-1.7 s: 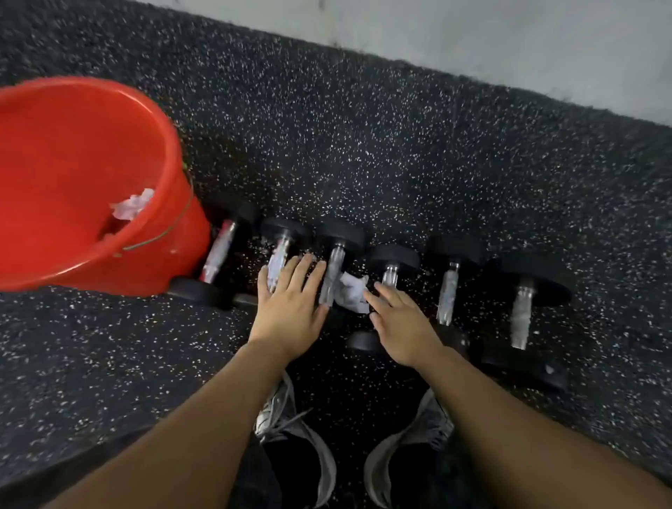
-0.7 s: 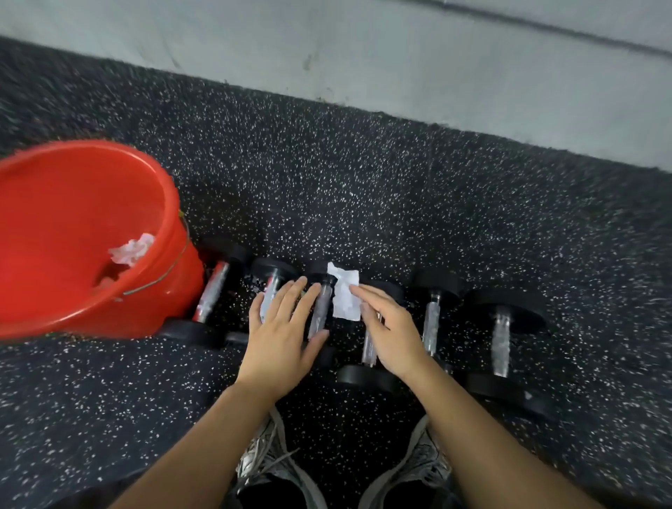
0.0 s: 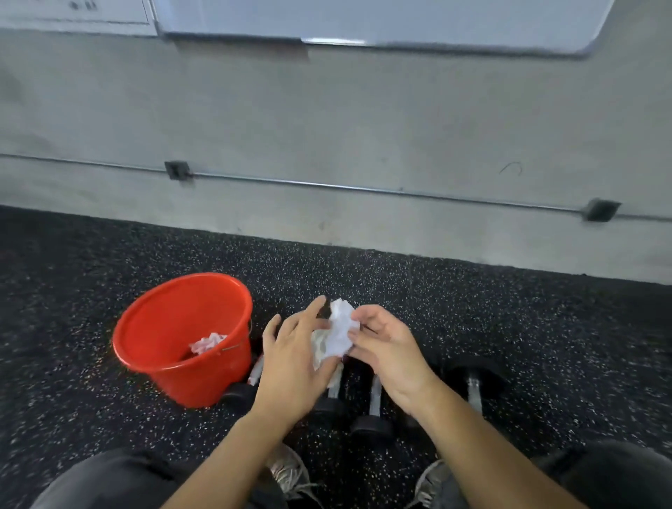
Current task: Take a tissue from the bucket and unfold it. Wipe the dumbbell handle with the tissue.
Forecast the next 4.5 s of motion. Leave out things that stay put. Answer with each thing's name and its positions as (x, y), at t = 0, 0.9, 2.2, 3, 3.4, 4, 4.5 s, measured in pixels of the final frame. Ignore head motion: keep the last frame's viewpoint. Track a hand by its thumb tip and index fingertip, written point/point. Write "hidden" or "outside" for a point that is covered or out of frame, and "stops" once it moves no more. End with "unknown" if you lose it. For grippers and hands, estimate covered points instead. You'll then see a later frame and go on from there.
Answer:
white tissue: (335, 332) (297, 311) (261, 340) (259, 364) (261, 362) (262, 360) (253, 369)
left hand: (340, 350)/(322, 297) (269, 290)/(265, 196) (256, 342)/(248, 316) (247, 395)/(233, 366) stops
right hand: (349, 337)/(348, 325) (289, 313)/(289, 274) (266, 341)/(259, 331) (263, 362)/(254, 355) (262, 360)/(254, 352) (264, 357)/(256, 351) (251, 367)/(247, 362)

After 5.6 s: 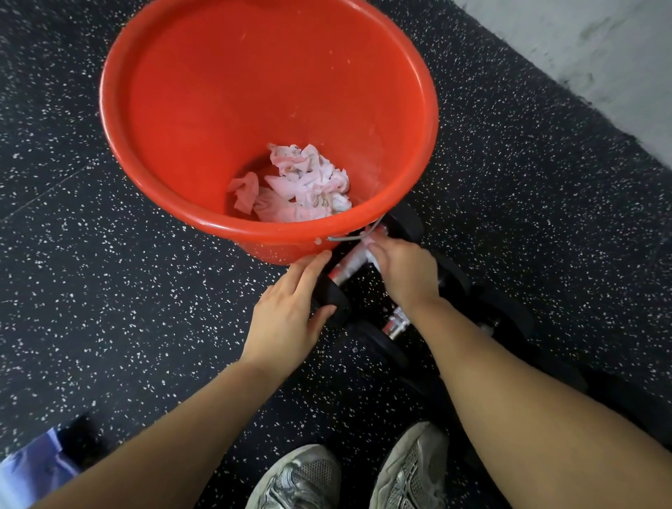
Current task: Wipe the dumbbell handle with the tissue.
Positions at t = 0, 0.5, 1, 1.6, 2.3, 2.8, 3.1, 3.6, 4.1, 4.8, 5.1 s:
white tissue: (371, 250) (364, 272) (433, 291) (417, 299) (413, 294) (418, 292) (397, 319) (393, 320) (407, 308) (506, 340) (481, 334)
left hand: (330, 308)/(324, 252) (337, 313)/(327, 259) (400, 349)/(361, 265) (401, 348)/(365, 267) (401, 351)/(363, 267) (402, 348)/(362, 267) (400, 349)/(363, 267) (402, 348)/(365, 270) (402, 347)/(366, 271) (466, 398)/(453, 301) (467, 407)/(450, 304)
right hand: (371, 242)/(366, 230) (363, 264)/(354, 246) (435, 287)/(428, 267) (425, 297)/(413, 279) (418, 292)/(408, 279) (425, 291)/(415, 274) (396, 335)/(378, 318) (401, 332)/(382, 310) (415, 310)/(400, 292) (509, 340)/(501, 320) (491, 337)/(482, 317)

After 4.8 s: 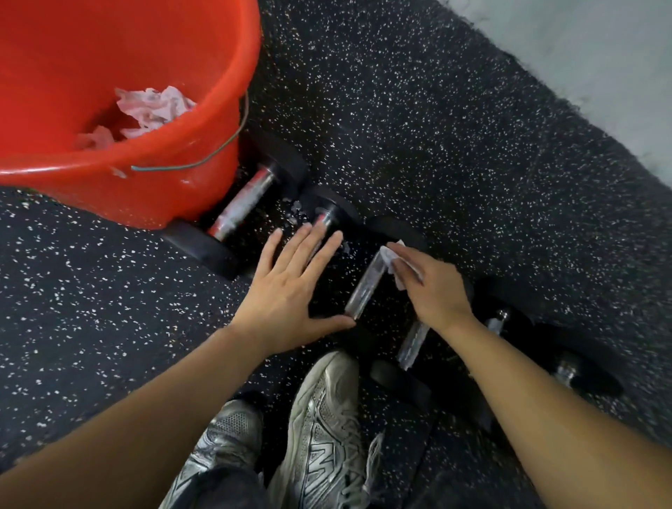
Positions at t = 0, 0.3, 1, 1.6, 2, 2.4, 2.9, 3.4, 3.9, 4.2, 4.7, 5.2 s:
white tissue: (395, 261) (377, 262) (365, 290) (373, 259) (357, 294) (354, 292) (354, 298) (361, 282) (380, 254) (380, 259) (378, 273) (364, 300)
left hand: (354, 320)/(332, 231) (359, 329)/(333, 235) stops
right hand: (396, 260)/(389, 243) (385, 262)/(378, 246) (359, 308)/(345, 285) (374, 268)/(373, 257) (361, 304)/(351, 285) (357, 299)/(348, 289) (354, 307)/(345, 288) (363, 285)/(358, 268) (388, 259)/(382, 243) (386, 267)/(381, 250) (383, 286)/(373, 268) (371, 324)/(349, 306)

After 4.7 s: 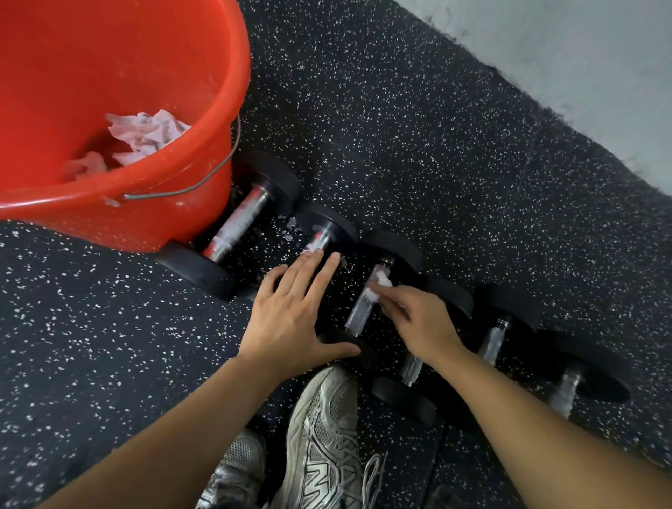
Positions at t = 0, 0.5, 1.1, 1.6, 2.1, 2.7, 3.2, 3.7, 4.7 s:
white tissue: (377, 287) (364, 314) (363, 293) (369, 306) (478, 337) (468, 337) (424, 344) (440, 322) (416, 362)
left hand: (363, 348)/(331, 251) (363, 349)/(332, 253) (362, 347)/(331, 252) (361, 348)/(330, 252) (356, 345)/(328, 253) (379, 362)/(356, 270) (422, 401)/(409, 301) (428, 406)/(423, 305) (421, 397)/(414, 301)
right hand: (383, 299)/(372, 281) (372, 339)/(349, 321) (364, 314)/(346, 306) (371, 322)/(357, 302) (476, 344)/(451, 311) (470, 342)/(455, 323) (435, 349)/(419, 333) (456, 331)/(437, 313) (428, 383)/(401, 368)

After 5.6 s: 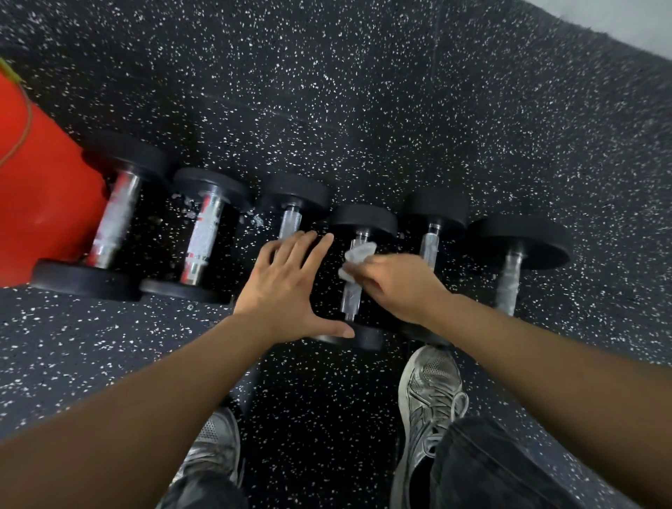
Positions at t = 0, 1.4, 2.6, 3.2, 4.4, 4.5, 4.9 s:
white tissue: (356, 260) (424, 241) (434, 277) (421, 274) (445, 252) (444, 254) (439, 275)
left hand: (355, 328)/(327, 230) (376, 334)/(369, 245) (441, 317)/(396, 247) (444, 316)/(396, 252) stops
right hand: (355, 273)/(341, 263) (423, 258)/(410, 246) (439, 294)/(419, 284) (424, 297)/(405, 289) (444, 263)/(430, 252) (446, 261)/(436, 242) (438, 286)/(421, 273)

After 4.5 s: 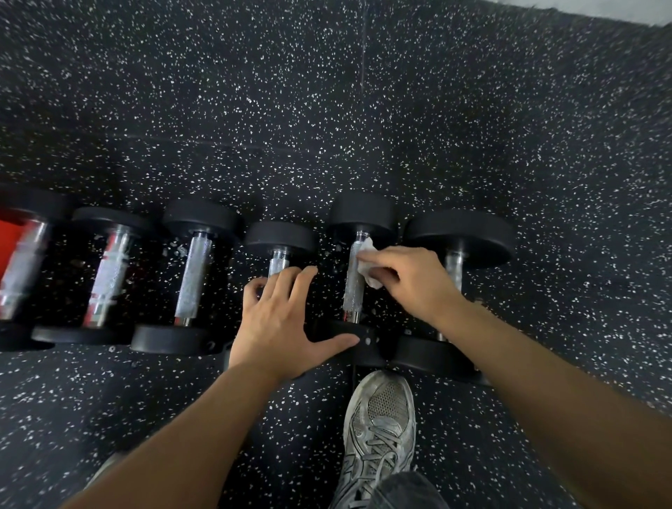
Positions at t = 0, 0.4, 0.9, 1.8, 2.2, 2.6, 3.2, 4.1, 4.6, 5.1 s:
white tissue: (368, 262) (366, 286) (357, 295) (369, 270) (453, 267) (447, 324) (448, 323) (458, 272) (494, 276) (517, 293)
large black dumbbell with chrome handle: (455, 279) (455, 279) (455, 279) (455, 279) (455, 279) (455, 279) (455, 279) (461, 302) (497, 310) (524, 314)
left hand: (356, 332)/(310, 270) (356, 332)/(310, 272) (356, 333)/(311, 273) (365, 334)/(327, 263) (433, 342)/(405, 277) (451, 361)/(420, 306) (449, 360)/(411, 308) (474, 368)/(421, 293) (540, 374)/(473, 307) (560, 372)/(495, 311)
right hand: (371, 270)/(357, 250) (365, 298)/(346, 286) (356, 315)/(339, 300) (368, 275)/(357, 258) (457, 272)/(452, 250) (457, 322)/(439, 306) (458, 333)/(443, 315) (467, 275)/(452, 258) (502, 283)/(490, 265) (523, 301)/(505, 284)

